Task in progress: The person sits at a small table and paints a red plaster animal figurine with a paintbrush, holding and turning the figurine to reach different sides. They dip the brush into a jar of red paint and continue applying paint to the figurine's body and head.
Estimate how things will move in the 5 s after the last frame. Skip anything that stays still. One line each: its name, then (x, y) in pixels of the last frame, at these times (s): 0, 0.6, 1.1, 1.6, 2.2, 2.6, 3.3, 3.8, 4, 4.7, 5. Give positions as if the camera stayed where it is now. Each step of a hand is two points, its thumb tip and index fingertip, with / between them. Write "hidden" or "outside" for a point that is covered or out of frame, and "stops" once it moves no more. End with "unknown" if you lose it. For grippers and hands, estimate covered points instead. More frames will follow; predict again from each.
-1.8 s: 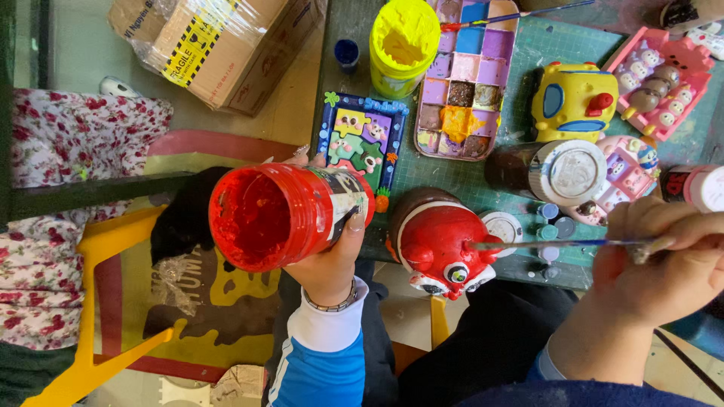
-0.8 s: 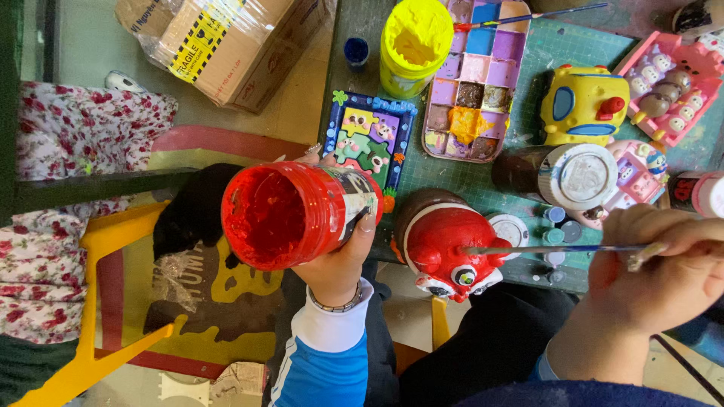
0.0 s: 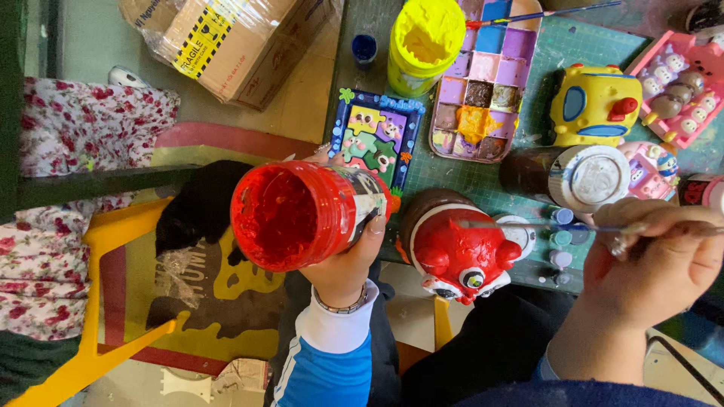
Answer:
blue-handled paintbrush: (560, 227) (574, 235) (570, 243) (569, 255) (577, 258) (581, 264) (592, 269) (603, 260) (611, 258) (620, 257) (599, 249)
left hand: (381, 214)/(323, 175) (377, 215)/(316, 175) (375, 216)/(317, 177) (375, 216)/(314, 177) (371, 217)/(313, 179) (374, 216)/(315, 178) (373, 218)/(315, 181) (372, 213)/(307, 177) (371, 214)/(296, 175) (365, 215)/(292, 179) (369, 215)/(302, 175)
right hand: (701, 231)/(648, 249) (721, 231)/(671, 254) (722, 244)/(671, 257) outside/(667, 265) outside/(671, 267) outside/(681, 271) outside/(687, 278) outside/(702, 273) outside/(704, 272) outside/(714, 278) outside/(693, 266)

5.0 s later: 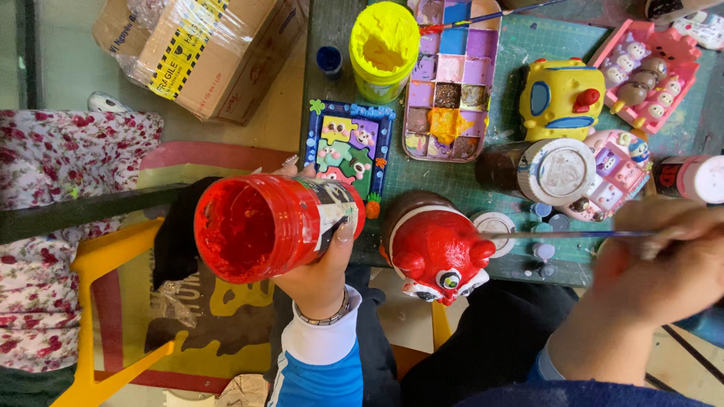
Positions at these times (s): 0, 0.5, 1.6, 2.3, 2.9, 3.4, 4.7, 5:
open jar of red paint: (278, 225) (286, 222) (296, 214) stops
blue-handled paintbrush: (579, 235) (553, 240) (549, 242) (550, 235) (548, 238) (548, 239) (557, 212) (558, 214)
left hand: (347, 219)/(278, 185) (358, 220)/(297, 188) (370, 216)/(305, 178) (372, 216)/(298, 173) (377, 219)/(308, 177) stops
right hand: (716, 223)/(670, 244) (699, 222)/(638, 243) (682, 224)/(648, 240) (661, 209)/(639, 228) (650, 216)/(636, 229) (655, 203)/(636, 220) (666, 183)/(633, 203) (669, 178)/(630, 203)

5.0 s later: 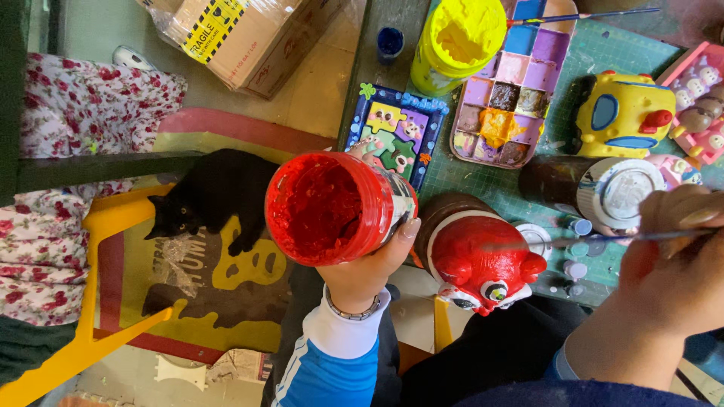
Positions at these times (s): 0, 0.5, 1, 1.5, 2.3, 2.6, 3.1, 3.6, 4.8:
open jar of red paint: (339, 208) (337, 208) (338, 209) (332, 210) (326, 211) (325, 212) (333, 209) stops
blue-handled paintbrush: (597, 240) (605, 239) (600, 251) (623, 257) (626, 243) (624, 239) (600, 249) (605, 259) (607, 255)
left hand: (416, 224)/(347, 169) (415, 221)/(348, 172) (415, 223)/(354, 173) (409, 221)/(349, 173) (403, 222)/(343, 176) (401, 222)/(341, 175) (409, 221)/(341, 171) (409, 224)/(343, 171) (414, 224)/(348, 172)
right hand: outside/(679, 240) outside/(679, 256) outside/(684, 260) outside/(706, 253) outside/(701, 255) outside/(701, 244) outside/(682, 249) outside/(684, 252) outside/(678, 261)

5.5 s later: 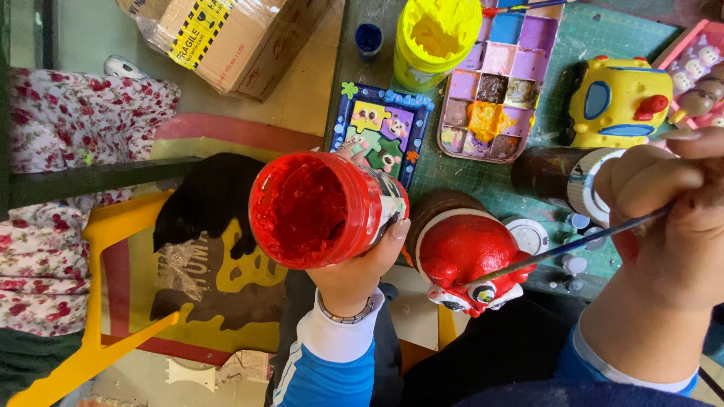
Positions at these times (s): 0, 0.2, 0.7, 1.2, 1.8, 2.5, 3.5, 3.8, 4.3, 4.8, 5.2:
open jar of red paint: (327, 209) (325, 210) (328, 210) (326, 209) (323, 204) (315, 206) (327, 199) (332, 197) (342, 195) (343, 190) (350, 199)
blue-handled paintbrush: (583, 242) (581, 241) (582, 244) (619, 226) (644, 240) (598, 338) (551, 310) (557, 299) (560, 291) (572, 238) (571, 247)
left hand: (408, 221)/(334, 167) (406, 222)/(332, 169) (408, 222)/(337, 170) (406, 220)/(336, 169) (401, 216)/(341, 172) (391, 215)/(326, 169) (402, 215)/(335, 162) (410, 213)/(341, 160) (419, 216)/(350, 157) (420, 213)/(363, 159) (429, 221)/(362, 159)
right hand: (713, 202)/(671, 143) (712, 206)/(664, 145) (706, 211)/(654, 177) outside/(689, 211) outside/(721, 255) outside/(688, 382) (621, 366)/(642, 377) (608, 364)/(623, 357) (613, 342)/(645, 345) (704, 240)/(683, 244) (710, 248)/(678, 248)

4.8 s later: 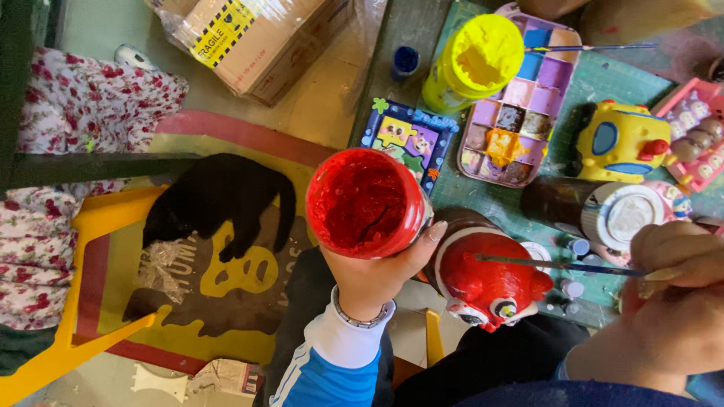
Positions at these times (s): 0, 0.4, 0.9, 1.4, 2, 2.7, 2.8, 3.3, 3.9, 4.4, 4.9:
open jar of red paint: (369, 205) (374, 214) (371, 212) (370, 214) (359, 211) (315, 206) (305, 217) (341, 208) (343, 211) (341, 217) (344, 218)
blue-handled paintbrush: (571, 267) (569, 276) (612, 299) (611, 298) (633, 284) (585, 352) (548, 349) (527, 323) (447, 364) (437, 355) (438, 351)
left hand: (441, 232)/(391, 177) (448, 241)/(389, 177) (446, 240)/(390, 176) (445, 242)/(387, 179) (433, 235)/(372, 176) (367, 217)/(289, 179) (355, 226)/(282, 191) (384, 224)/(327, 191) (389, 234)/(332, 191) (387, 242)/(326, 198) (391, 245)/(330, 201)
right hand: (692, 278)/(670, 280) (695, 285)/(665, 283) (709, 308)/(667, 294) (720, 311)/(668, 289) outside/(679, 291) (469, 341)/(518, 363) (433, 306)/(486, 337) (423, 254)/(467, 296) outside/(408, 402) (424, 400)/(430, 384) (421, 397)/(430, 380)

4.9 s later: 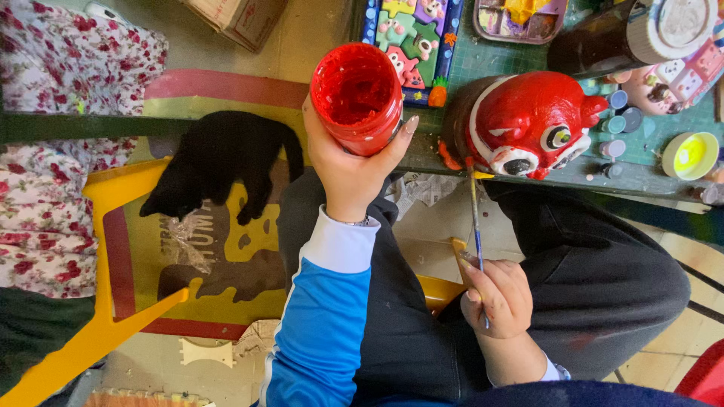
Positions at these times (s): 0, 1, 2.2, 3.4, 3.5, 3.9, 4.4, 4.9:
open jar of red paint: (358, 99) (360, 98) (363, 99) (366, 100) (374, 106) (420, 162) (433, 175) (428, 164)
blue-handled paintbrush: (477, 235) (481, 238) (489, 243) (474, 285) (481, 284) (500, 259) (486, 249) (510, 276)
left hand: (412, 124)/(340, 80) (414, 124)/(343, 81) (415, 126)/(345, 79) (416, 126)/(349, 78) (420, 130)/(356, 79) (433, 148)/(404, 121) (440, 163)/(416, 136) (437, 149)/(404, 125)
right hand: (468, 282)/(474, 266) (466, 278)/(473, 265) (484, 280)/(485, 267) (483, 364)/(486, 338) (496, 363)/(500, 338) (521, 303)/(517, 288) (489, 257)/(487, 252) (531, 369)/(531, 333)

